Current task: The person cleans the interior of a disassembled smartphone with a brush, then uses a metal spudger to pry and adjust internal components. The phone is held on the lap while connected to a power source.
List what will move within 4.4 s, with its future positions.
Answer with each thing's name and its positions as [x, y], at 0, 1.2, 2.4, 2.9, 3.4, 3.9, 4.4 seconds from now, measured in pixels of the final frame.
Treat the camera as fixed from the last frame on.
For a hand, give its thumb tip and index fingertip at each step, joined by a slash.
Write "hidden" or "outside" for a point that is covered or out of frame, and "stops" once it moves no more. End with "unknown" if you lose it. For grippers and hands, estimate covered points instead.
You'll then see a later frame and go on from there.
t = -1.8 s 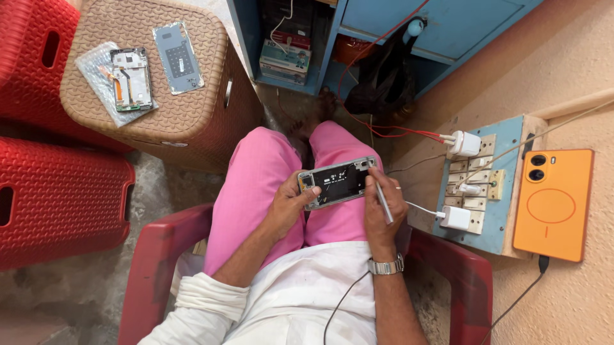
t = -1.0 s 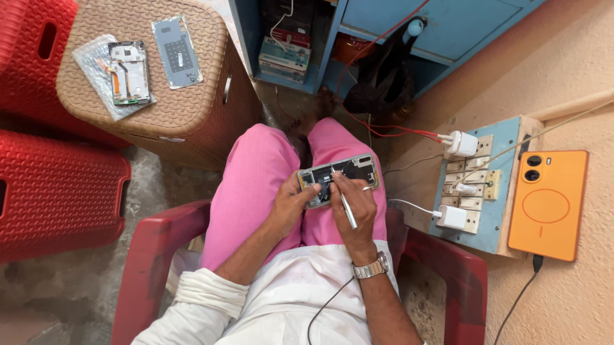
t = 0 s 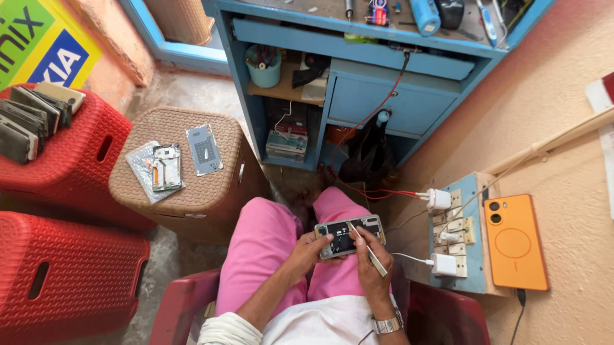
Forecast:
smartphone with back cover removed: [350, 237] [354, 231] [353, 225] stops
slim metal spudger tool: [370, 252] [363, 244] [355, 242] [356, 239] [357, 238] [356, 239] [351, 242]
left hand: [330, 236]/[339, 237] [332, 229]/[338, 229] [330, 225]/[335, 223] stops
right hand: [360, 238]/[358, 227] [352, 233]/[351, 223] [345, 229]/[347, 218] [346, 226]/[348, 215] [347, 225]/[350, 213] [346, 224]/[347, 213] [339, 230]/[340, 219]

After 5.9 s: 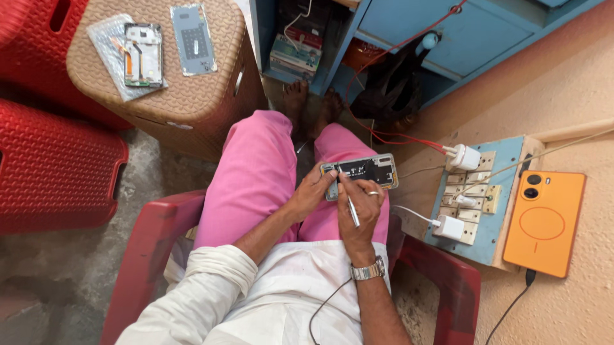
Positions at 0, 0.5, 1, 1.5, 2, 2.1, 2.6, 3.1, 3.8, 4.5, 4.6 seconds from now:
slim metal spudger tool: [350, 202] [356, 202] [360, 205] [359, 210] [358, 213] [367, 211] [370, 210] [372, 210] [371, 211] [365, 211] [371, 211]
left hand: [334, 170]/[338, 172] [336, 172]/[339, 175] [341, 180]/[340, 176] [344, 187]/[343, 175] stops
right hand: [340, 187]/[343, 173] [344, 186]/[346, 174] [349, 189]/[350, 178] [349, 193]/[350, 182] [348, 195]/[349, 184] [357, 192]/[359, 181] [363, 192]/[364, 181] [366, 192]/[364, 182] [364, 191]/[360, 183] [356, 193]/[352, 183] [364, 192]/[360, 182]

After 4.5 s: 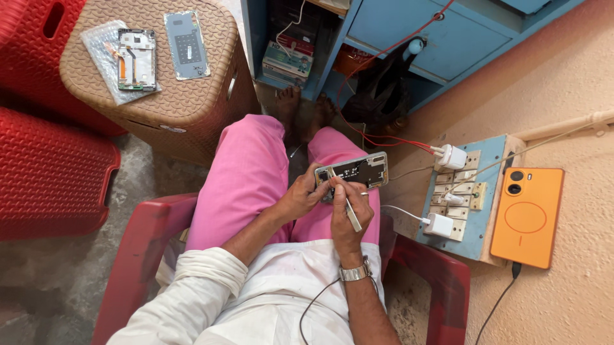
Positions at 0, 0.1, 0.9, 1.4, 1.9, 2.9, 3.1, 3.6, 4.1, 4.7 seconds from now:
slim metal spudger tool: [347, 204] [354, 204] [342, 203] [350, 204] [351, 204] [341, 208] [334, 211] [331, 208] [331, 210] [348, 207]
right hand: [339, 186]/[335, 177] [346, 185]/[342, 176] [331, 187]/[332, 177] [340, 188]/[338, 178] [342, 189]/[341, 181] [333, 193]/[334, 181] [329, 196]/[330, 183] [324, 195]/[324, 181] [324, 199]/[323, 183] [341, 191]/[343, 180]

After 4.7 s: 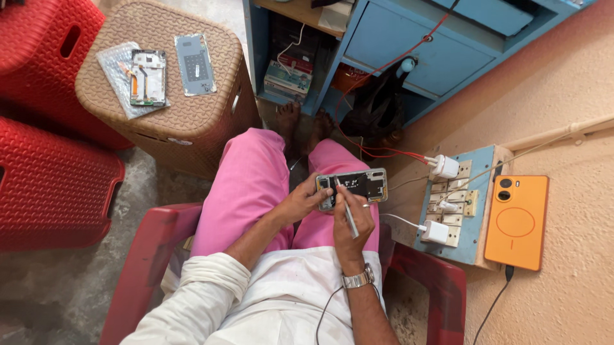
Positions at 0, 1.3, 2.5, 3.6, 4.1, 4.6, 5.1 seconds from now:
smartphone with back cover removed: [351, 189] [345, 193] [327, 211] [333, 216] stops
slim metal spudger tool: [347, 211] [377, 195] [379, 201] [387, 202] [386, 203] stops
left hand: [332, 188]/[332, 186] [317, 196]/[327, 189] [342, 178]/[342, 173] [328, 180]/[340, 178] stops
right hand: [340, 196]/[342, 185] [338, 219]/[390, 172] [362, 189]/[360, 180] [372, 190]/[368, 182] [373, 191]/[368, 181] [367, 196]/[365, 180] [365, 199]/[364, 180]

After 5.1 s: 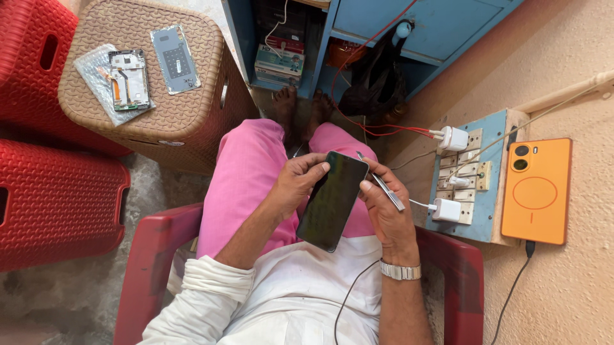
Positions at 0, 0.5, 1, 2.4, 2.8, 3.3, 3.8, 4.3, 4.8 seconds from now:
smartphone with back cover removed: [332, 201] [332, 203] [329, 202] [337, 192] [335, 194] [334, 195] [332, 194] [329, 201] [344, 191]
slim metal spudger tool: [384, 185] [384, 186] [383, 187] [386, 184] [385, 188] [385, 189] [376, 187] [383, 180] [409, 187]
left hand: [327, 165]/[335, 162] [328, 165]/[336, 159] [325, 165]/[333, 157] [347, 218]/[319, 149] [343, 216]/[323, 151] [343, 217]/[328, 152] [342, 213]/[323, 149] [321, 180]/[359, 195] [319, 192]/[329, 184]
right hand: [365, 184]/[363, 162] [367, 180]/[364, 163] [367, 176]/[362, 164] [368, 175]/[365, 161] [368, 174]/[361, 160] [366, 176]/[362, 163] [348, 192]/[356, 161] [363, 175]/[364, 161] [399, 168]/[407, 157]

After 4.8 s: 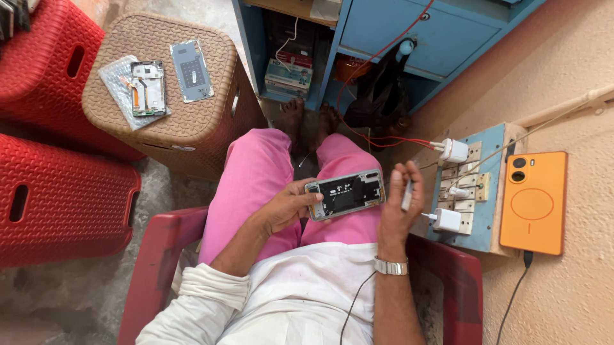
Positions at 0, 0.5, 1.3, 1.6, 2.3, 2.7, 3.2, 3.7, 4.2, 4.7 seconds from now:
smartphone with back cover removed: [345, 195] [343, 195] [338, 187] [346, 185] [356, 186] [357, 185] [350, 187] [347, 185] [346, 185] [343, 194]
slim metal spudger tool: [408, 192] [346, 202] [360, 184] [344, 197] [358, 207] [356, 205] [348, 207] [336, 211] [334, 210] [365, 194]
left hand: [321, 194]/[330, 187] [319, 193]/[327, 186] [318, 181]/[324, 180] [323, 182]/[330, 180] [334, 194]/[335, 183] [335, 193]/[336, 185] [330, 192]/[330, 185] [327, 191]/[328, 183] [326, 192]/[328, 182] [324, 201]/[326, 187]
right hand: [399, 173]/[406, 163] [336, 191]/[330, 171] [356, 174]/[351, 162] [333, 189]/[333, 173] [349, 196]/[345, 185] [346, 196]/[342, 185] [338, 197]/[333, 187] [326, 208]/[322, 194] [322, 204]/[321, 193] [348, 189]/[350, 177]

